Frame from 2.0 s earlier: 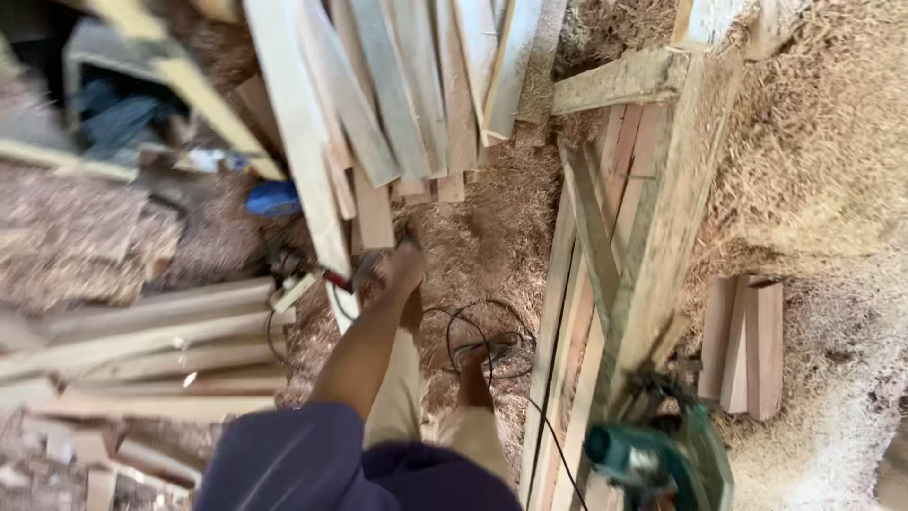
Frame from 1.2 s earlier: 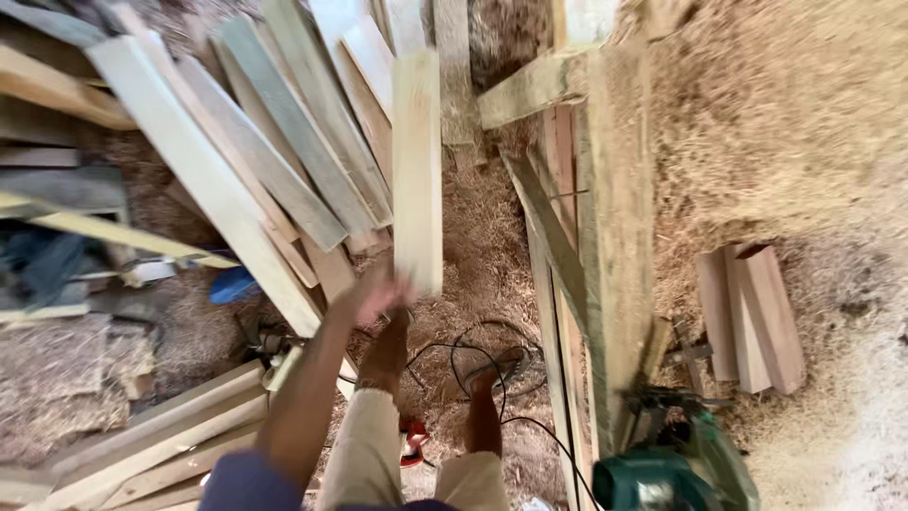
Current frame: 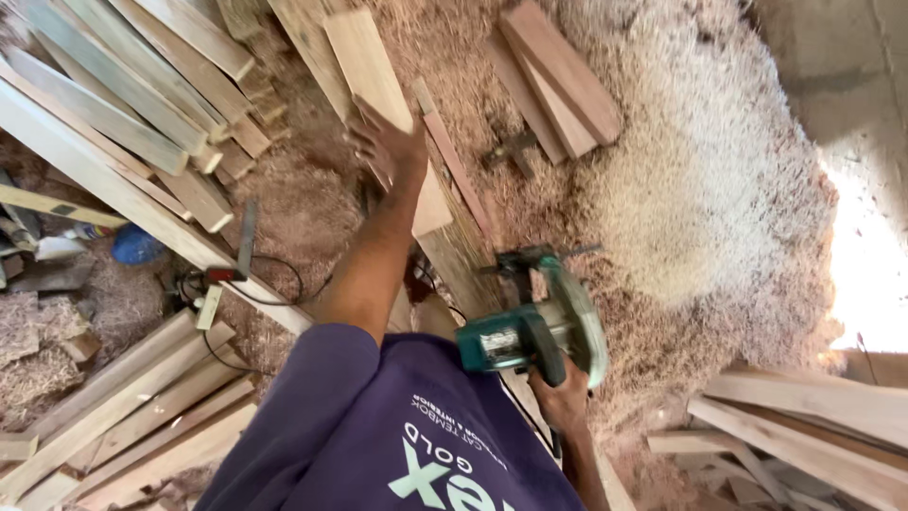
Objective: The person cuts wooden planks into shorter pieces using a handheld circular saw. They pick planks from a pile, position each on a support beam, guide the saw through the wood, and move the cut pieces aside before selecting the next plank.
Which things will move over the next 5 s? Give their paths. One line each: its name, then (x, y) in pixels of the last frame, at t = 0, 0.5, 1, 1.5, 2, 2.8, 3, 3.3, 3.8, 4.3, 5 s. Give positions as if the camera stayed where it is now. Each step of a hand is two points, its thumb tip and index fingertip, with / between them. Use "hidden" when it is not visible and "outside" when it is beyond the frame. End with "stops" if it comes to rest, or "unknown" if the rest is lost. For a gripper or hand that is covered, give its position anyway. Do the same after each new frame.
teal circular saw: (536, 326) (480, 296) (479, 287) (465, 270) (444, 237) (430, 215) (420, 202) (406, 179) (376, 140) (363, 115) (357, 112)
short pale tan plank: (386, 121) (398, 129) (398, 135) (397, 129) (387, 125) (375, 112) (371, 111) (368, 109) (378, 124) (375, 120) (370, 138)
left hand: (424, 122)/(352, 100) (406, 80)/(335, 28) (414, 89)/(349, 22) (408, 90)/(345, 22) (406, 89)/(341, 19) (381, 60)/(352, 22) (378, 60)/(348, 15) (371, 58)/(342, 13) (349, 20)/(337, 11) (339, 4)/(330, 23) (395, 228)/(397, 223)
right hand: (532, 370)/(536, 361) (482, 342)/(485, 330) (482, 326)/(488, 327) (468, 310)/(475, 310) (446, 275)/(450, 267) (429, 258)/(434, 248) (417, 243)/(424, 232) (395, 220)/(402, 207) (358, 187)/(360, 167) (339, 156)/(342, 132) (329, 158)/(337, 137)

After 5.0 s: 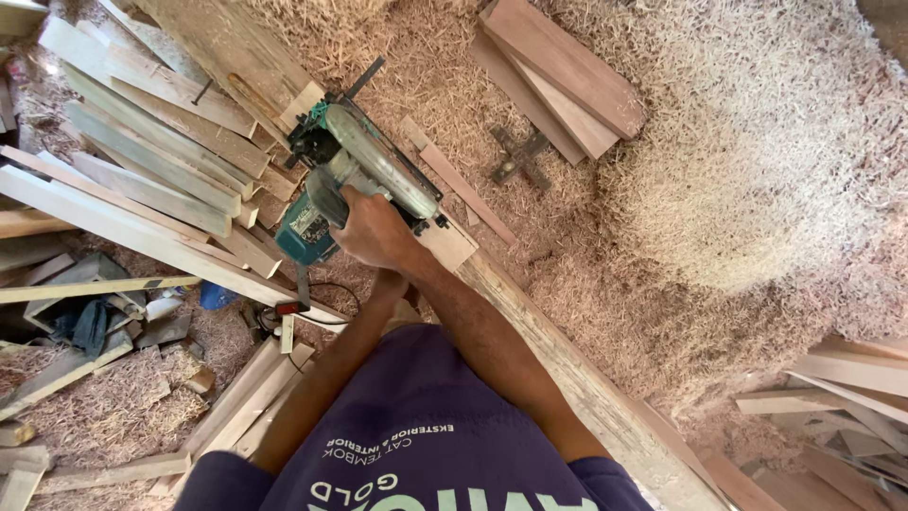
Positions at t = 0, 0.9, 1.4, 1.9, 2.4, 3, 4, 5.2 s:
teal circular saw: (355, 177) (316, 159) (289, 132) (270, 104) (283, 116) (604, 366) (512, 232) (576, 266)
short pale tan plank: (380, 177) (368, 206) (363, 201) (364, 199) (393, 186) (415, 148) (515, 99) (515, 99)
short pinkish plank: (182, 91) (182, 91) (182, 91) (182, 91) (182, 91) (182, 91) (182, 91) (107, 94)
left hand: (423, 258)/(424, 250) (421, 275)/(421, 266) (421, 268)/(419, 258) (421, 267)/(417, 256) (430, 263)/(425, 248) (447, 142)/(374, 154) (338, 346)/(341, 353) (258, 134)/(241, 142)
right hand: (338, 231)/(342, 205) (290, 212)/(291, 187) (260, 183)/(256, 163) (228, 151)/(224, 133) (286, 193)/(288, 139) (594, 387)/(601, 381) (524, 256)/(529, 250) (536, 296)/(553, 286)

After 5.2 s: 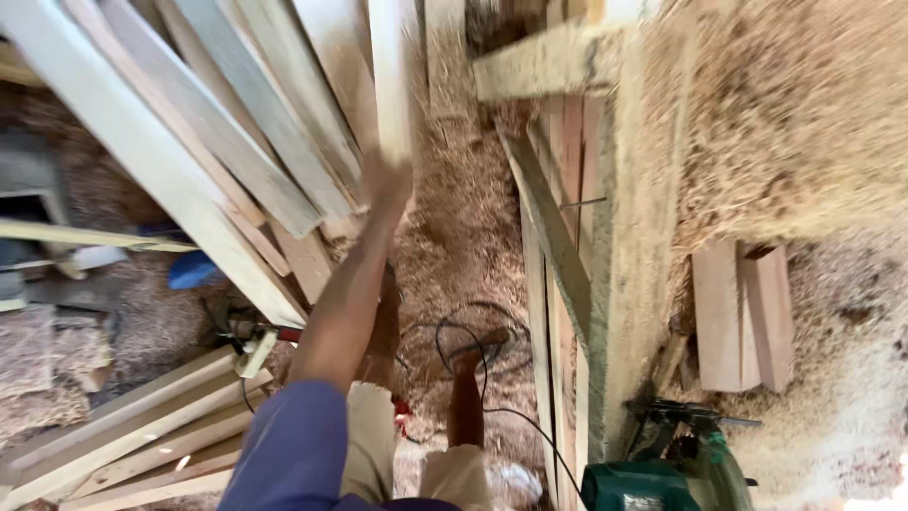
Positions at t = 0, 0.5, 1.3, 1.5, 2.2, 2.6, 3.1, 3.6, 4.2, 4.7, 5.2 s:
teal circular saw: (674, 468) (639, 430) outside (614, 509) (604, 475) (606, 452) (613, 432) (613, 414) (604, 452) (602, 430) (617, 414)
short pinkish plank: (390, 85) (494, 328) (604, 330) (598, 323) (609, 328) (608, 319) (607, 314) (607, 313) (595, 349) (585, 338) (586, 339)
left hand: (413, 158)/(374, 143) (483, 343)/(463, 328) (600, 262)/(568, 211) (603, 228)/(588, 179) (609, 255)/(602, 207) (612, 258)/(603, 208) (612, 258)/(601, 207) (621, 257)/(600, 210) (613, 280)/(601, 240) (602, 275)/(592, 241) (601, 276)/(591, 241)
right hand: (623, 475)/(631, 466) (635, 462)/(641, 441) outside outside outside (601, 499)/(599, 492) (606, 474)/(603, 464) (602, 457)/(604, 436) (595, 496)/(598, 483) (589, 478)/(589, 459) (598, 458)/(599, 438)

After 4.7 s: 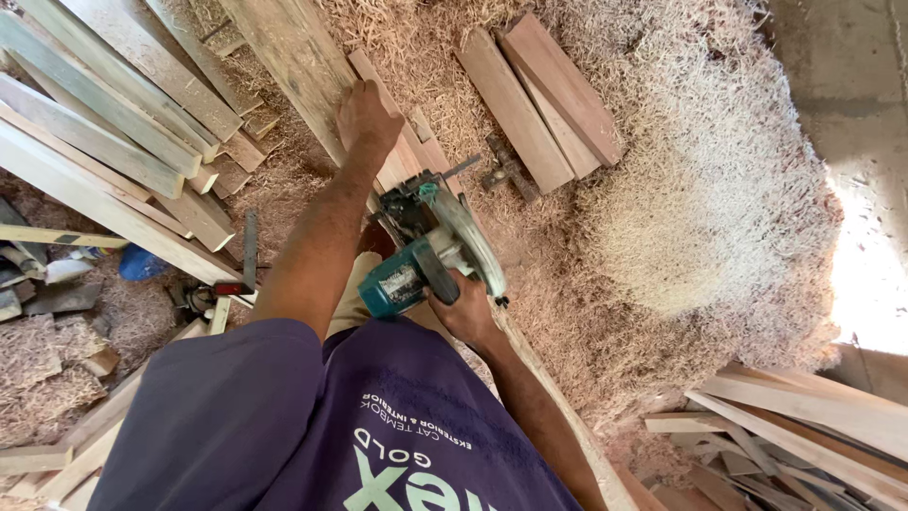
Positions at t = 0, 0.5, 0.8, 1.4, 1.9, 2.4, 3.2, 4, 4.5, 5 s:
teal circular saw: (433, 248) (415, 219) (397, 198) (378, 172) (373, 171) (363, 170) (321, 122) (465, 250) (563, 328) (533, 328)
short pinkish plank: (403, 177) (399, 177) (398, 187) (388, 186) (383, 194) (380, 206) (378, 201) (385, 170) (424, 168) (419, 181)
left hand: (401, 117)/(374, 89) (392, 116)/(365, 87) (371, 90)/(358, 98) (344, 79)/(338, 87) (391, 276)/(390, 291) (425, 261)/(413, 309) (422, 262)/(401, 320) (382, 224)/(328, 221) (433, 189)/(400, 173) (427, 201)/(417, 178)
right hand: (428, 292)/(436, 281) (403, 261)/(413, 249) (382, 244)/(394, 229) (353, 217)/(362, 195) (342, 222)/(351, 202) (331, 221)/(340, 200) (284, 169)/(279, 137) (458, 297)/(472, 268) (561, 346)/(565, 340) (539, 347)/(540, 343)

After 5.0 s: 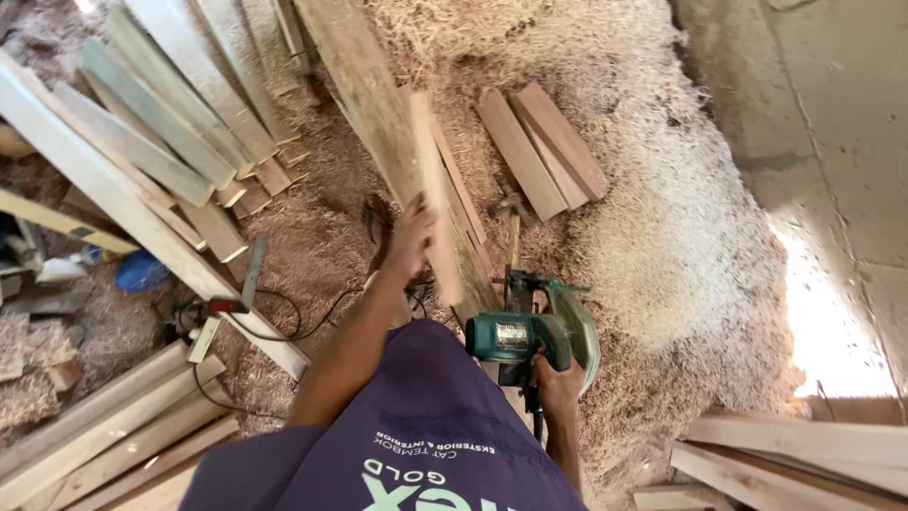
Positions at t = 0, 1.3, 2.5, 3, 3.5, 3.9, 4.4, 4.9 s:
teal circular saw: (532, 338) (498, 227) hidden (509, 248) (499, 296) (537, 363) (496, 332) (492, 323)
short pinkish plank: (434, 199) (548, 137) stops
short cream plank: hidden (252, 42) (219, 18) (169, 102) (369, 157) (406, 172) (438, 183) (436, 181)
left hand: (443, 210)/(434, 194) (299, 338)/(306, 339) (276, 118)/(289, 131) (245, 158)/(249, 155) (370, 164)/(355, 176) (407, 153)/(347, 124) (430, 140)/(376, 105) (431, 145)/(388, 92)
right hand: (538, 357)/(539, 353) (507, 244)/(509, 245) unknown

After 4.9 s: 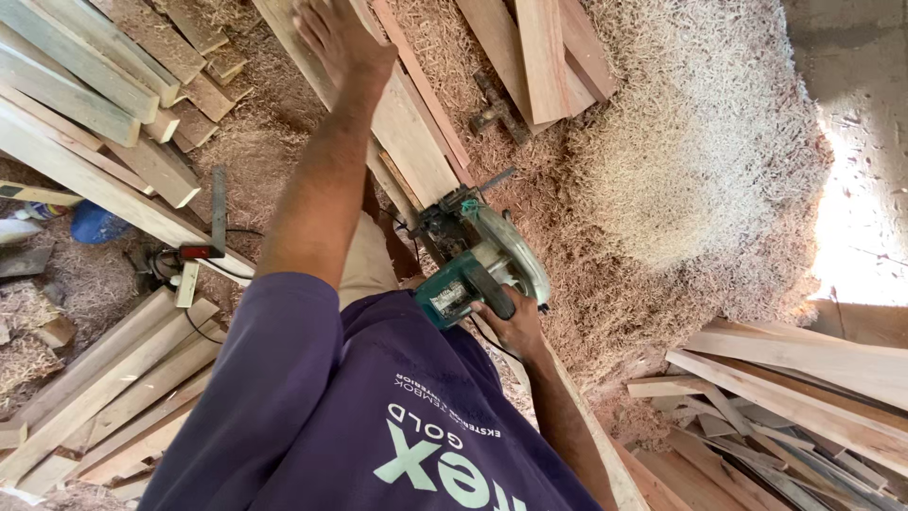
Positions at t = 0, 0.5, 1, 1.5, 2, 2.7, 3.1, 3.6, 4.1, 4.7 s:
teal circular saw: (480, 263) (456, 229) (437, 203) (421, 169) (400, 142) (368, 102) (383, 165) (368, 137) (356, 135) (348, 132)
short cream plank: (394, 106) (386, 89) (378, 79) (376, 81) (373, 88) (380, 93) (391, 150) (382, 154) (385, 156) (369, 174)
left hand: (392, 45)/outside (392, 46)/outside (392, 50)/outside (392, 49)/outside (345, 8)/outside outside (343, 54)/(340, 60) (337, 51)/(332, 56) (317, 198)/(303, 182) (410, 239)/(368, 238)
right hand: (473, 306)/(489, 310) (442, 277)/(466, 280) (423, 247)/(442, 240) (405, 216)/(428, 205) (385, 184)/(405, 174) (338, 147)/(355, 130) (366, 208)/(378, 192) (344, 180)/(358, 162) (326, 185)/(335, 160) (310, 189)/(324, 169)

